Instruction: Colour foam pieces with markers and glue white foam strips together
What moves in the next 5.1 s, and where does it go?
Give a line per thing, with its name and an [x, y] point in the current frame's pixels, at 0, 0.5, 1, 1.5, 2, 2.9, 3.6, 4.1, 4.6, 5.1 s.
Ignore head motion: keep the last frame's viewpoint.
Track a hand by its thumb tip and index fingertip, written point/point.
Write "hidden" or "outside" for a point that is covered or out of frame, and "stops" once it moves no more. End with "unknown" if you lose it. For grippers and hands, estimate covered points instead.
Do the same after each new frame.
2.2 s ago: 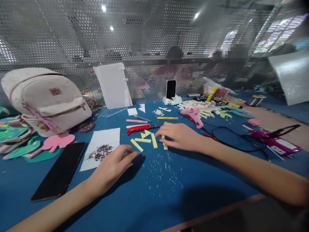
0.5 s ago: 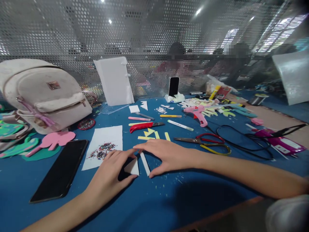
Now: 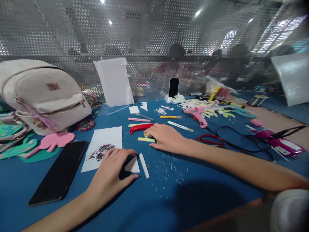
foam strip, white with yellow back: [146, 139] [151, 142] [157, 165] [147, 162] stops
foam strip, white with yellow back: [159, 140] [159, 140] [159, 140] [159, 140] [159, 140] [161, 141] [156, 160] stops
foam strip, white with yellow back: [169, 140] [169, 140] [169, 140] [169, 140] [169, 140] [169, 140] hidden hidden [169, 143] [172, 164]
left hand: [136, 170]/[136, 156] [133, 167]/[135, 156] [130, 166]/[135, 156] [132, 169]/[134, 156] [135, 169]/[138, 154] [136, 163]/[141, 152] [135, 160]/[140, 151] stops
right hand: [151, 145]/[146, 135] [162, 141]/[151, 136] [161, 153]/[152, 154] [145, 169]/[134, 145] [152, 176]/[140, 146] [163, 151]/[155, 132] [159, 172]/[143, 147] [161, 163]/[147, 136] [173, 154]/[161, 132] [175, 164]/[152, 148]

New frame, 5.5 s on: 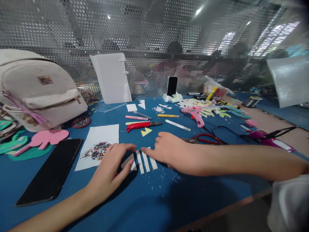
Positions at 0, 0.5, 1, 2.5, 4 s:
foam strip, white with yellow back: [140, 162] [140, 162] [140, 162] [141, 155] [140, 158]
foam strip, white with yellow back: [153, 161] [153, 161] [153, 161] [151, 154] [150, 156]
foam strip, white with yellow back: [165, 161] [161, 160] [157, 153] [158, 152] [156, 151]
left hand: [130, 159]/[137, 149] [130, 158]/[136, 149] [140, 171]/[139, 149] [139, 163]/[139, 136] [140, 170]/[138, 139]
right hand: [171, 161]/[143, 149] [165, 169]/[145, 147] [163, 165]/[144, 139] [148, 172]/[138, 140] [154, 164]/[146, 135]

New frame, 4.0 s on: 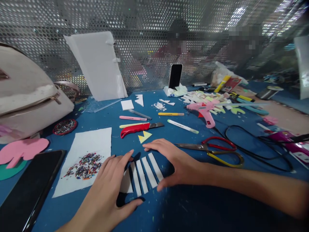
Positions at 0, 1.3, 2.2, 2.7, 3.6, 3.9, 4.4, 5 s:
notched foam tail piece, white with yellow back: [144, 137] [155, 144] [168, 148] [170, 150] [177, 154] [174, 158] [164, 165] [163, 168]
left hand: [136, 192]/[132, 153] [128, 184]/[129, 156] [123, 180]/[125, 153] [123, 178]/[126, 154] [123, 179]/[127, 154] [122, 178]/[126, 154] [123, 179]/[126, 155] [121, 181]/[125, 157]
right hand: [154, 190]/[143, 146] [162, 146]/[153, 142] [164, 161]/[155, 145] [179, 160]/[162, 143] [191, 162]/[168, 146] [180, 166]/[164, 148] [168, 177]/[155, 155] [191, 122]/[188, 119]

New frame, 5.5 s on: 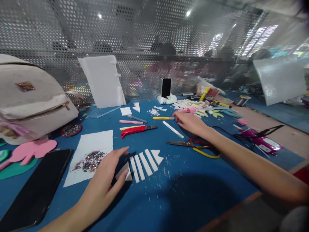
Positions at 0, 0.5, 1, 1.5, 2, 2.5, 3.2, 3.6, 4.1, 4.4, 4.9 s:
left hand: [124, 168]/[128, 149] [124, 168]/[128, 149] [123, 168]/[128, 150] [124, 169]/[128, 151] [124, 170]/[129, 152] [125, 171]/[131, 154] [125, 170]/[132, 154] [125, 170]/[132, 155] [126, 170]/[133, 156] [129, 168]/[138, 158] [154, 163]/[164, 157]
right hand: [180, 122]/[174, 119] [174, 119]/[168, 120] [178, 119]/[170, 118] [181, 117]/[178, 116] [175, 123]/[175, 118] [179, 121]/[177, 120] [189, 134]/[183, 131] [189, 135]/[180, 130] [188, 131]/[184, 129] [187, 133]/[185, 130] [182, 122]/[175, 123]

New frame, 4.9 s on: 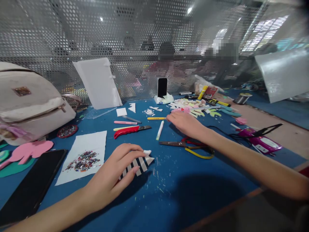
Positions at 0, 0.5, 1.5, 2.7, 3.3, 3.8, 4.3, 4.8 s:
left hand: [136, 163]/[148, 157] [128, 175]/[141, 171] [123, 165]/[134, 167] [135, 138]/[137, 141] [120, 148]/[122, 149] [107, 164]/[108, 168] [109, 168]/[115, 168] [104, 169]/[113, 168]
right hand: [174, 122]/[168, 123] [169, 122]/[165, 125] [169, 123]/[164, 124] [145, 137]/[146, 139] [149, 148]/[151, 149] [146, 152]/[148, 153] [150, 150]/[149, 154] [149, 151]/[149, 153]

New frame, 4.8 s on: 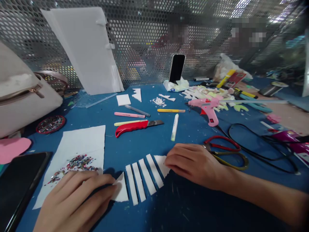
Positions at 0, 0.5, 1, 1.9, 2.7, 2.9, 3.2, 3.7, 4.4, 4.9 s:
left hand: [102, 192]/[116, 189] [99, 207]/[116, 195] [103, 213]/[120, 193] [101, 211]/[125, 191] [132, 196]/[128, 155] [129, 192]/[128, 154] [130, 194]/[127, 154] [139, 191]/[137, 152] [119, 192]/[116, 154] [119, 192]/[118, 156]
right hand: [169, 164]/[167, 165] [168, 162]/[167, 164] [169, 162]/[167, 163] [168, 163]/[167, 163] outside unknown

